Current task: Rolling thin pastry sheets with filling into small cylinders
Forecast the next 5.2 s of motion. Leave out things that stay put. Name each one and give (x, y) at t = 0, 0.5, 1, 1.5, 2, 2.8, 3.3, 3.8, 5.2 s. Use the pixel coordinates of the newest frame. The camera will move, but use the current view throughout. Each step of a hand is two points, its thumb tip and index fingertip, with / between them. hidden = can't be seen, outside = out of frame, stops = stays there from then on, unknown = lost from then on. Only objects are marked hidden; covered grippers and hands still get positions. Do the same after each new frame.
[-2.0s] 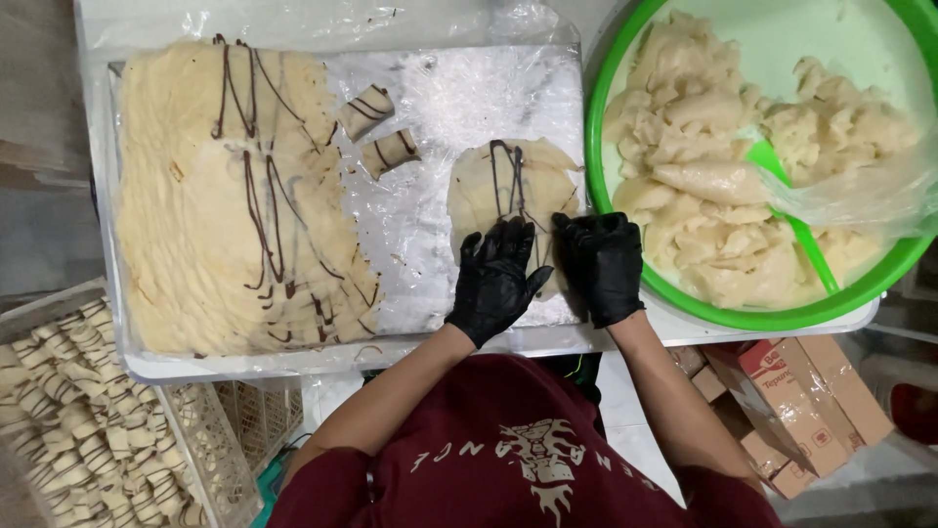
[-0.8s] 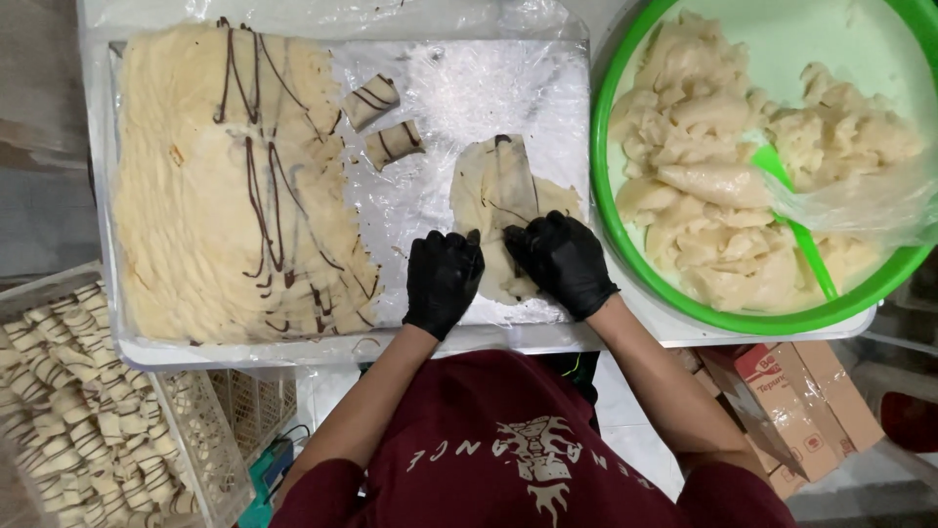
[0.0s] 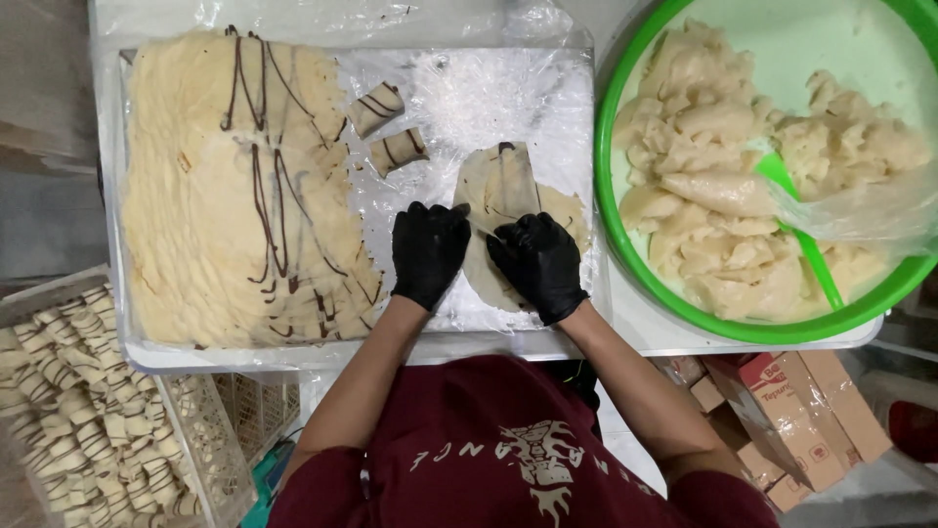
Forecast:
chocolate-striped pastry sheet with filling: (498, 188) (510, 192) (513, 197) (515, 198) (513, 195) (511, 186) (511, 183) (508, 164) (357, 67)
left hand: (461, 226)/(462, 211) (487, 199)/(508, 163) (501, 187)/(500, 172) (500, 186)/(496, 162) (475, 177)/(487, 152) (514, 228)/(516, 204) (511, 219)/(511, 188) (512, 191)/(507, 172) (351, 77)/(348, 54)
right hand: (490, 246)/(505, 237) (511, 233)/(530, 232) (522, 238)/(536, 225) (515, 244)/(533, 238) (519, 243)/(535, 246) (525, 222)/(540, 203) (518, 219)/(523, 185) (514, 181)/(524, 156) (617, 246)/(623, 244)

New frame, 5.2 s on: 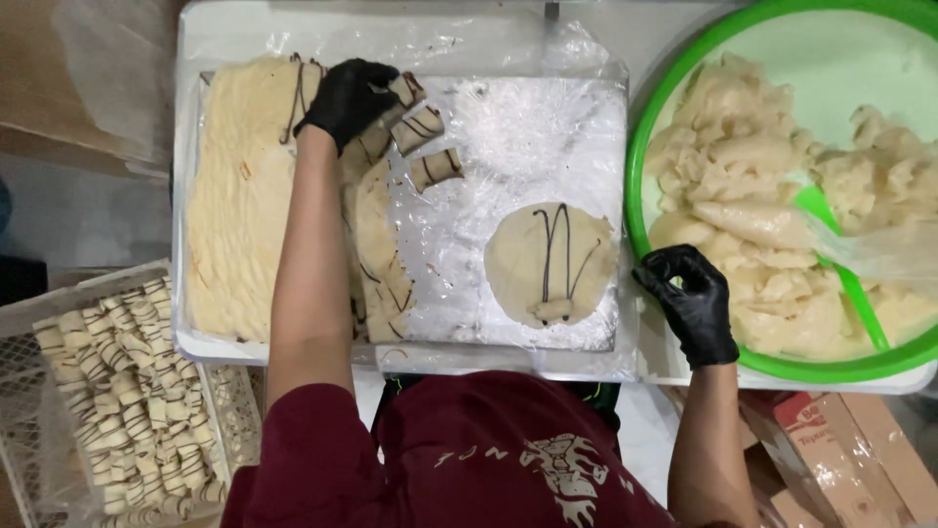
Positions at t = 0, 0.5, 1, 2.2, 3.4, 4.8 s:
chocolate-striped pastry sheet with filling: (550, 264) (569, 281) (566, 276) (556, 258) (540, 262) (539, 258)
left hand: (397, 100)/(396, 79) (552, 330)/(561, 296) (557, 318)/(553, 299) (542, 309)/(540, 292) (563, 352)/(551, 294) (528, 345)/(520, 326)
right hand: (644, 271)/(650, 269) (574, 333)/(581, 314) (558, 327)/(562, 297) (555, 283)/(566, 284) (511, 341)/(525, 326) (533, 329)/(559, 315)

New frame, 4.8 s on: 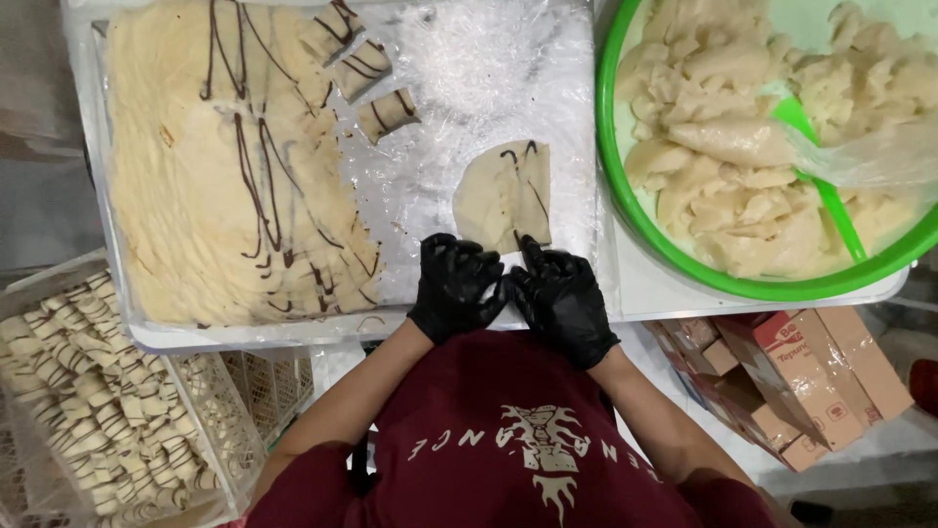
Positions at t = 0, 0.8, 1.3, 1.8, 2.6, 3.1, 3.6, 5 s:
left hand: (507, 295)/(497, 277) (515, 185)/(508, 169) (532, 183)/(511, 184) (519, 184)/(507, 189) (479, 268)/(479, 246) (475, 255)/(468, 242) (439, 238)/(439, 208) (516, 185)/(517, 168)
right hand: (511, 279)/(537, 261) (519, 234)/(552, 218) (519, 239)/(556, 227) (517, 250)/(537, 232) (522, 268)/(517, 246) (494, 279)/(501, 273) (478, 270)/(484, 259) (525, 247)/(535, 239)

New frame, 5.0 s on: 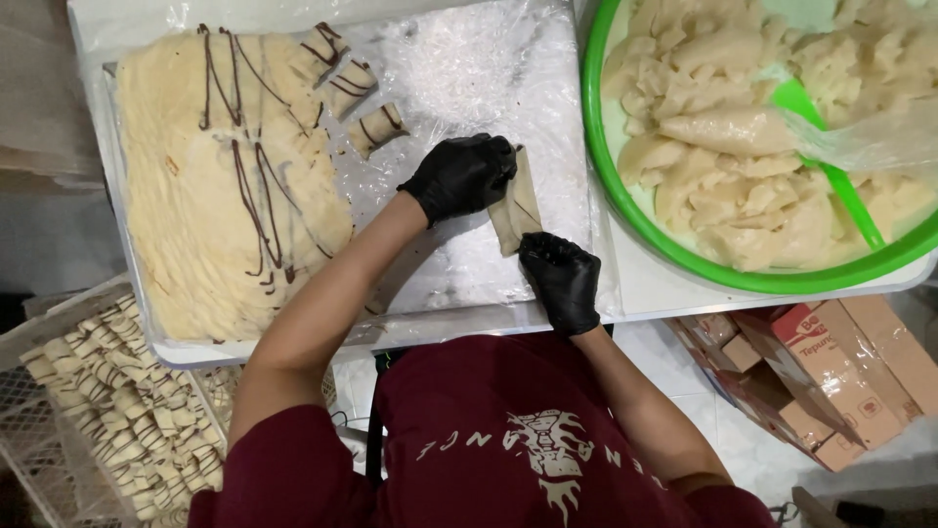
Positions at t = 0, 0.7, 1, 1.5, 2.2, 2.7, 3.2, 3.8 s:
chocolate-striped pastry sheet with filling: (514, 205) (505, 189) (498, 186) (505, 194) (501, 182) (499, 170) (501, 161) (439, 93)
left hand: (508, 186)/(507, 169) (509, 247)/(505, 229) (517, 264)/(512, 237) (511, 255)/(513, 234) (500, 216)/(501, 200) (496, 190)/(490, 173) (502, 170)/(491, 148) (415, 226)/(412, 206)
right hand: (516, 248)/(526, 239) (515, 237)/(516, 210) (506, 240)/(500, 215) (544, 220)/(541, 208) (532, 199)/(534, 182) (519, 175)/(523, 155) (509, 167)/(513, 144) (439, 107)/(447, 85)

